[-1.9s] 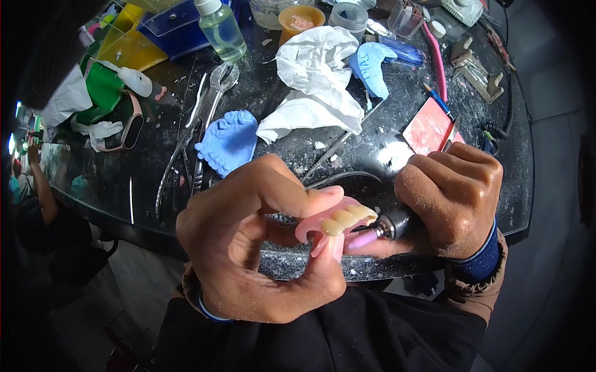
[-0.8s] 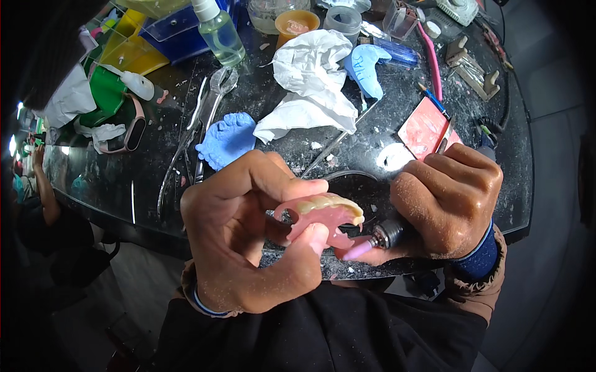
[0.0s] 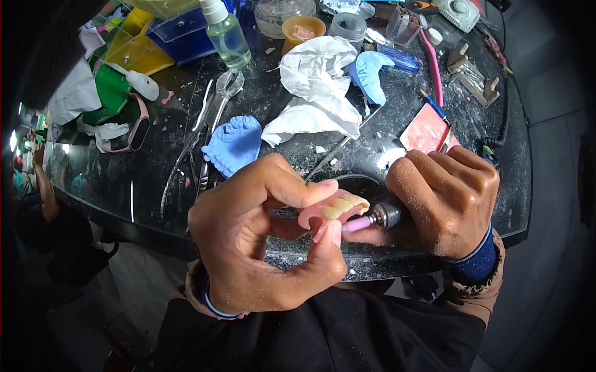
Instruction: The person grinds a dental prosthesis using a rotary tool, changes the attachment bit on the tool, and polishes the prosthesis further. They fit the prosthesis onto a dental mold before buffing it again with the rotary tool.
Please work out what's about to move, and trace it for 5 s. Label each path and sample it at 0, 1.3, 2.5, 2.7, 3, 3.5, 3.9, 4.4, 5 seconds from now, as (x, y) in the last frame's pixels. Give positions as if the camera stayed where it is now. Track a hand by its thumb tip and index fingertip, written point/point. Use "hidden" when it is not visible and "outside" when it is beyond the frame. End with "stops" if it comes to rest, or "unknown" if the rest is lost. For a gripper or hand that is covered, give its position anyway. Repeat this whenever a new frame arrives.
pink partial denture: (333, 208) (360, 238) (354, 204) (353, 201) (353, 201) (359, 235) (324, 227) (378, 270) (347, 256)
rotary handpiece with pink bit: (388, 214) (406, 232) (438, 200) (463, 245) (449, 277) (436, 309) (467, 258) (421, 215) (441, 242)
left hand: (318, 223)/(321, 186) (345, 260)/(367, 194) (333, 223)/(356, 200) (338, 226)/(353, 190) (346, 220)/(329, 173) (332, 262)/(354, 183) (313, 301)/(279, 185) (330, 286)/(305, 217) (328, 271)/(293, 148)
right hand: (350, 231)/(409, 189) (361, 293)/(431, 217) (373, 275)/(434, 190) (370, 260)/(422, 186) (384, 221)/(395, 192) (388, 235)/(401, 238) (387, 257)/(436, 180) (366, 258)/(428, 196) (364, 274)/(432, 204)

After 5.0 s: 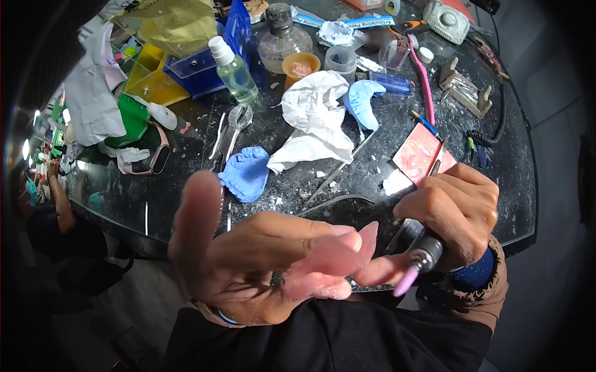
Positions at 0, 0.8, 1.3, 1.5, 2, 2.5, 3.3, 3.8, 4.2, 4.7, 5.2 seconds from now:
pink partial denture: (333, 259) (360, 229) (356, 222) (354, 221) (352, 216) (365, 225) (371, 233) (367, 227) (367, 218) (362, 228) (357, 216)
rotary handpiece with pink bit: (427, 250) (406, 235) (401, 237) (399, 239) (401, 235) (417, 235) (409, 240) (407, 238) (405, 243) (420, 208) (414, 205)
left hand: (321, 273)/(289, 176) (356, 257)/(347, 249) (347, 252)/(346, 249) (346, 253)/(344, 249) (344, 248)/(342, 249) (348, 257)/(350, 246) (357, 252)/(337, 251) (341, 241)/(349, 243) (341, 237)/(345, 240) (346, 254)/(342, 241) (342, 237)/(343, 242)
right hand: (359, 281)/(418, 217) (347, 279)/(415, 225) (344, 270)/(409, 226) (348, 270)/(411, 227) (350, 264)/(418, 225) (356, 280)/(427, 223) (349, 284)/(414, 226) (352, 275)/(421, 219) (352, 266)/(425, 220) (359, 258)/(435, 203) (357, 242)/(429, 203)

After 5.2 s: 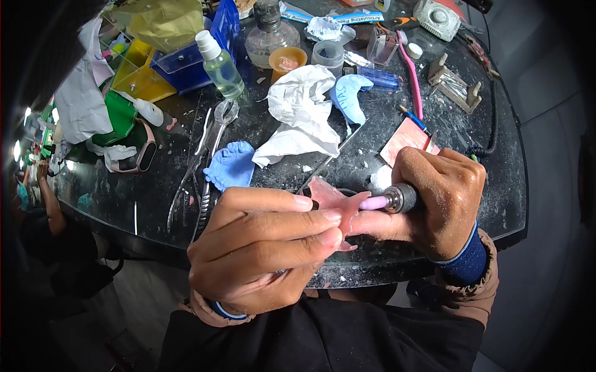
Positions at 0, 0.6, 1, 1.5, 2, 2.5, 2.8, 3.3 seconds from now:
pink partial denture: (343, 209) (337, 232) (337, 235) (338, 233) (333, 230) (333, 229) (342, 231) (345, 221)
rotary handpiece with pink bit: (401, 198) (418, 217) (413, 207) (412, 210) (396, 221) (396, 230) (386, 223) (387, 227)
left hand: (328, 231)/(329, 236) (322, 258)/(309, 211) (325, 259)/(315, 212) (320, 258)/(311, 213) (320, 259)/(303, 213) (330, 265)/(306, 220) (338, 261)/(326, 232) (337, 254)/(333, 241)
right hand: (344, 237)/(417, 196) (343, 264)/(424, 206) (344, 272)/(422, 203) (345, 272)/(421, 202) (336, 259)/(415, 206) (338, 263)/(412, 211) (340, 244)/(408, 202) (340, 244)/(407, 207)

